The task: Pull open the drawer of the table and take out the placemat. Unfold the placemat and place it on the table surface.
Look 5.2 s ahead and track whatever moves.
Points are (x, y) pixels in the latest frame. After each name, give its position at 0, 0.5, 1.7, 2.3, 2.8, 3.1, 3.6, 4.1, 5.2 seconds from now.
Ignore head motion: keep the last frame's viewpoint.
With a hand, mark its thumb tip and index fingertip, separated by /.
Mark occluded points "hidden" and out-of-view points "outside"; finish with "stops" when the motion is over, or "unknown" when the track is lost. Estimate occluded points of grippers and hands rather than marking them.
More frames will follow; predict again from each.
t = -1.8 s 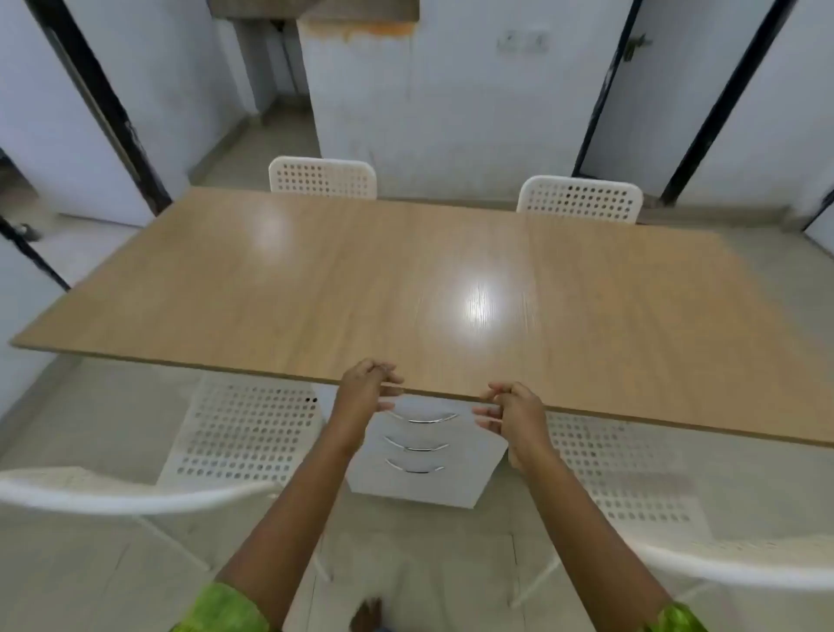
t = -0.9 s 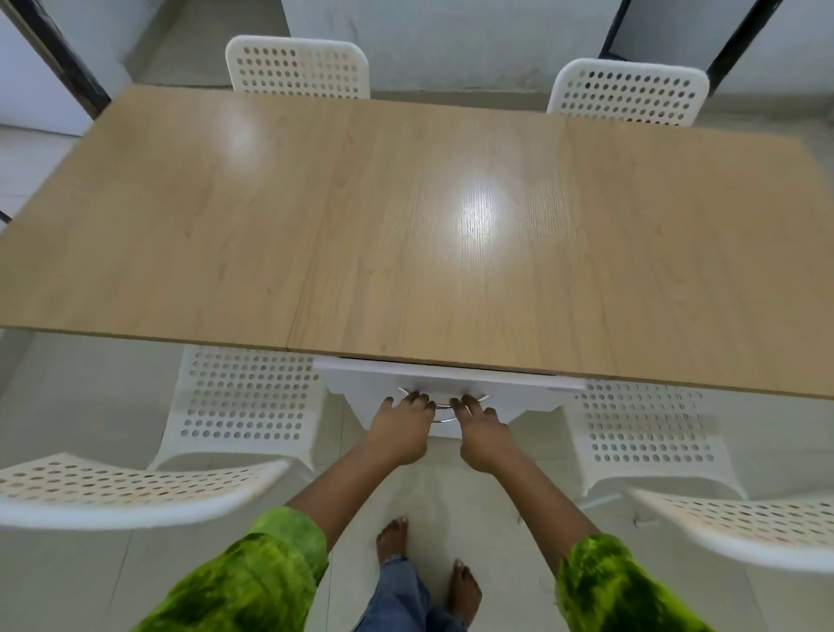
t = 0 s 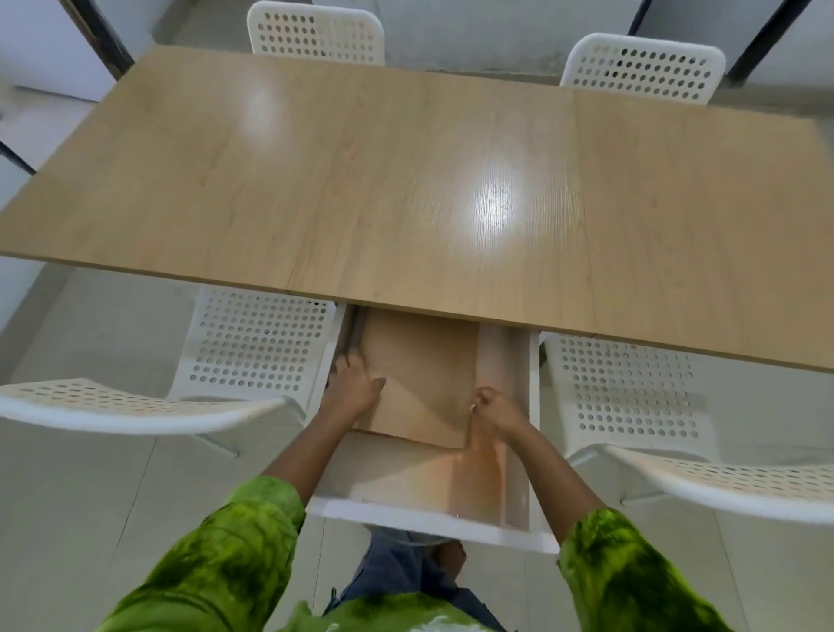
stack of tan placemats: (417, 378) (411, 396) (421, 381) (427, 185) (421, 168) (419, 180) (417, 177) (417, 173) (469, 178)
left hand: (382, 377)/(352, 348) (383, 397)/(376, 397) (422, 304)/(427, 291) (344, 219)/(341, 204) (382, 270)/(378, 264) (377, 260)/(376, 252) (364, 236)/(376, 237) (352, 227)/(374, 232) (393, 196)/(388, 208)
right hand: (478, 407)/(468, 408) (467, 404)/(467, 414) (428, 290)/(416, 305) (510, 66)/(487, 78) (488, 82)/(469, 41) (468, 176)/(456, 165) (401, 259)/(409, 243) (386, 272)/(406, 238) (403, 225)/(404, 244)

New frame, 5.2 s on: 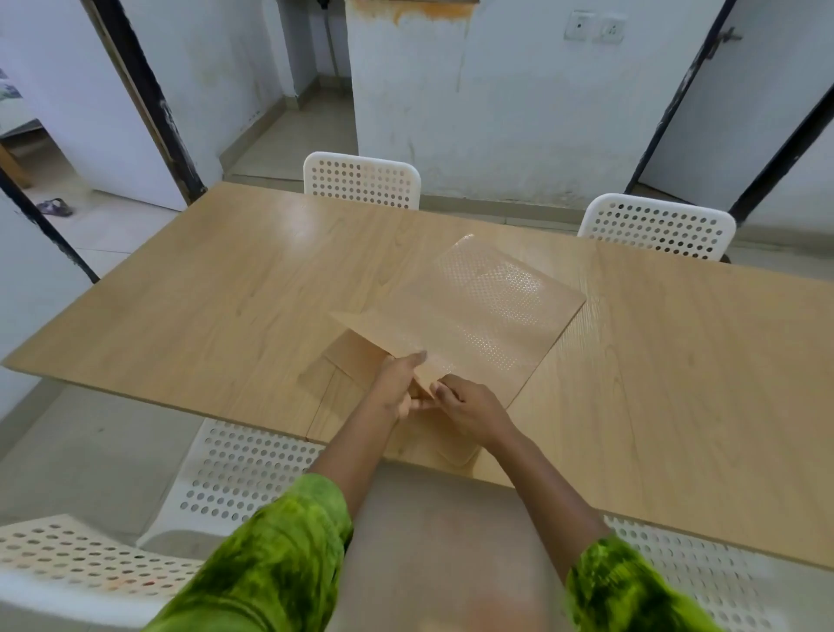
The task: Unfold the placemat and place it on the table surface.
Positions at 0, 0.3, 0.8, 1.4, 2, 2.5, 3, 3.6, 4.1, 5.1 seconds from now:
tan placemat: (463, 319) (460, 325) (510, 402) (821, 543) outside outside (810, 462) (805, 466) (798, 461) (798, 461)
left hand: (428, 351)/(421, 360) (399, 356)/(402, 349) (397, 471)/(415, 415) (633, 495)/(696, 496) (756, 452)/(732, 393) (714, 434)/(695, 391) (685, 440)/(665, 398) (680, 446)/(657, 409) (741, 400)/(716, 373) outside/(798, 435)
right hand: (437, 383)/(436, 401) (500, 340)/(487, 338) (691, 430)/(696, 432) outside outside outside outside outside outside outside/(832, 442)

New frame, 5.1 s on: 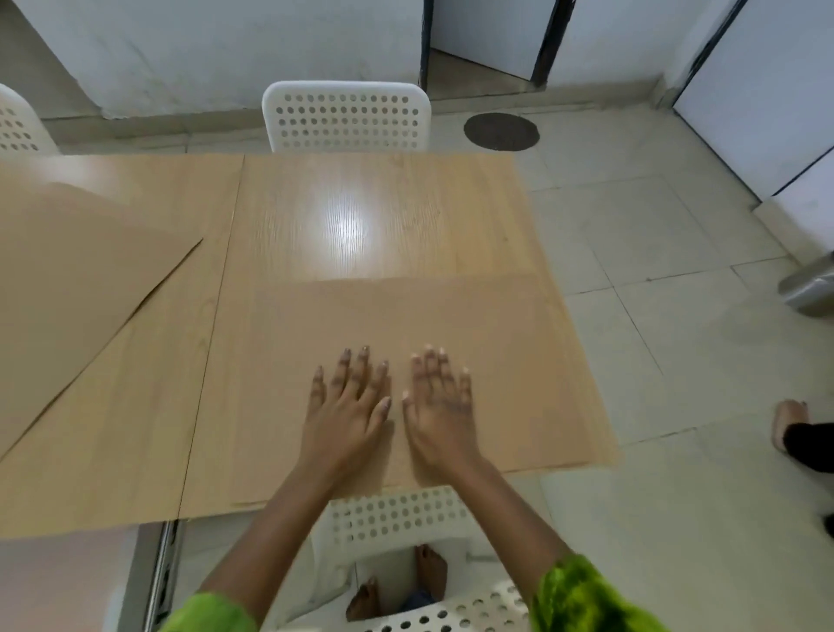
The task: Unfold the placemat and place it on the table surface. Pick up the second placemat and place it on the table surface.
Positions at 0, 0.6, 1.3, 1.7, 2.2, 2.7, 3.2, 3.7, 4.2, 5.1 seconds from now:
stack of tan placemats: (72, 300) (72, 300) (72, 300) (72, 300) (72, 300) (72, 300) (46, 331) (53, 340) (41, 344) outside
left hand: (389, 398)/(381, 354) (308, 397)/(292, 353) outside outside outside outside outside outside outside outside
right hand: (407, 389)/(420, 349) (500, 385)/(523, 349) (173, 534)/(154, 532) outside outside outside outside outside outside outside

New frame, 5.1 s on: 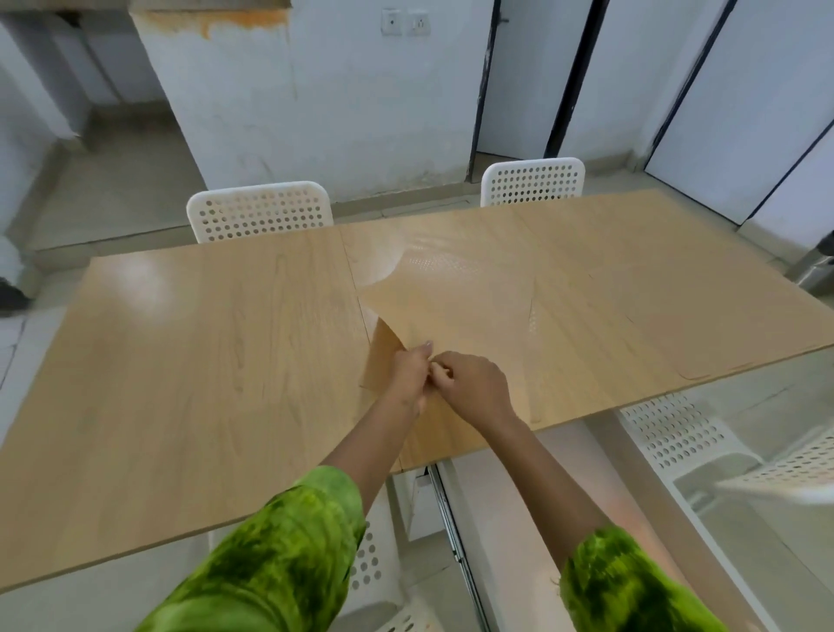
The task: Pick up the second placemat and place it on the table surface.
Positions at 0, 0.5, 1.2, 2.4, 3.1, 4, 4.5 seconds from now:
tan placemat: (453, 313) (262, 349) (120, 426) (170, 444) (174, 435) stops
left hand: (437, 341)/(445, 351) (136, 386)/(164, 350) outside (28, 513)/(17, 479) (112, 409)/(100, 388) (134, 385)/(126, 357) (162, 468)/(169, 434)
right hand: (436, 362)/(434, 375) (433, 328)/(442, 309) (309, 418)/(298, 420) (342, 431)/(356, 420) (272, 386)/(284, 377) (278, 351)/(304, 324) (193, 454)/(229, 410)

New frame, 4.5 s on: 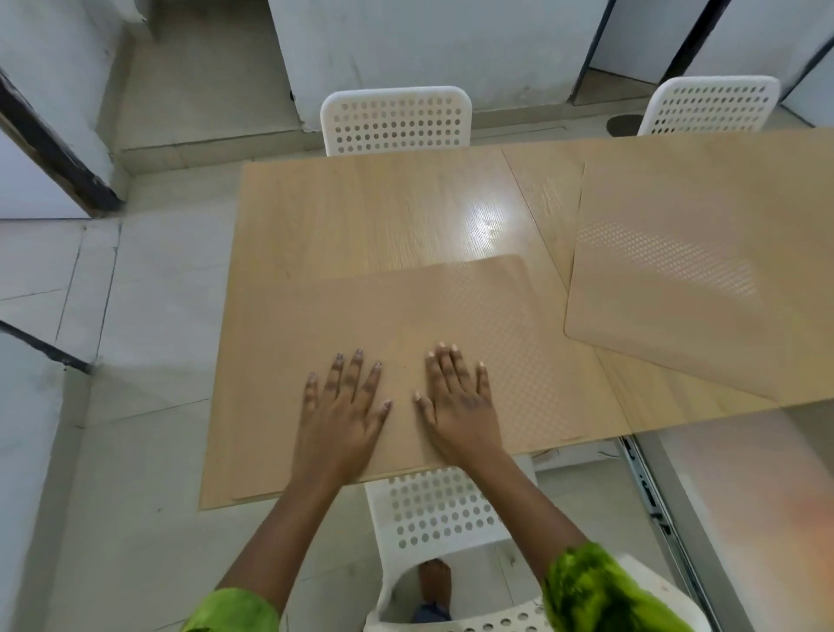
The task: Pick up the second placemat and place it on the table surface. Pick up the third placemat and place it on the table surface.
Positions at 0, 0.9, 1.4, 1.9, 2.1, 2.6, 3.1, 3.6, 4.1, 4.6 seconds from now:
stack of tan placemats: (671, 274) (671, 274) (671, 274) (656, 270) (652, 270) (660, 258) stops
tan placemat: hidden hidden hidden hidden hidden (721, 257) (724, 261) (424, 325) (25, 466) (52, 269)
left hand: (384, 402)/(373, 366) (389, 381)/(373, 344) (613, 344)/(618, 343) (672, 343)/(660, 337) (664, 322)/(643, 322) (706, 300)/(616, 312) (666, 280)/(662, 246) (230, 338)/(269, 312) outside outside
right hand: (421, 393)/(435, 348) (578, 379)/(567, 353) (723, 363)/(700, 345) (679, 365)/(677, 333) (673, 359)/(676, 332) (696, 336)/(679, 326) (762, 283)/(734, 301) (605, 259)/(632, 240) (326, 345)/(329, 356) (267, 250)/(252, 250)

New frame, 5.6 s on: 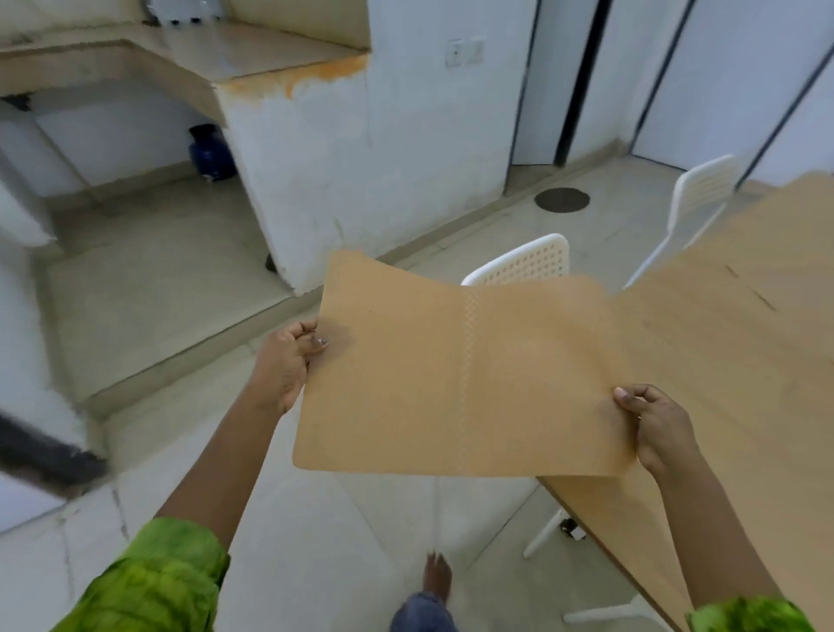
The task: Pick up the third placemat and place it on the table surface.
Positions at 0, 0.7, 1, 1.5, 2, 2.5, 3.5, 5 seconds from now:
tan placemat: (467, 378) (498, 241) (525, 251) (603, 308) (619, 350) (613, 370) (621, 370) (621, 369)
left hand: (326, 346)/(335, 328) (427, 195)/(434, 183) (495, 184)/(504, 177) (627, 232)/(636, 229) (674, 298)/(705, 305) (656, 317)/(688, 315) (673, 322)/(694, 327) (657, 346)/(700, 375)
right hand: (612, 390)/(622, 395) (603, 303)/(602, 299) (595, 342)/(591, 337) (592, 426)/(584, 417) (533, 416)/(535, 402) (518, 426)/(532, 444) (523, 423)/(525, 452) (623, 370)/(645, 421)

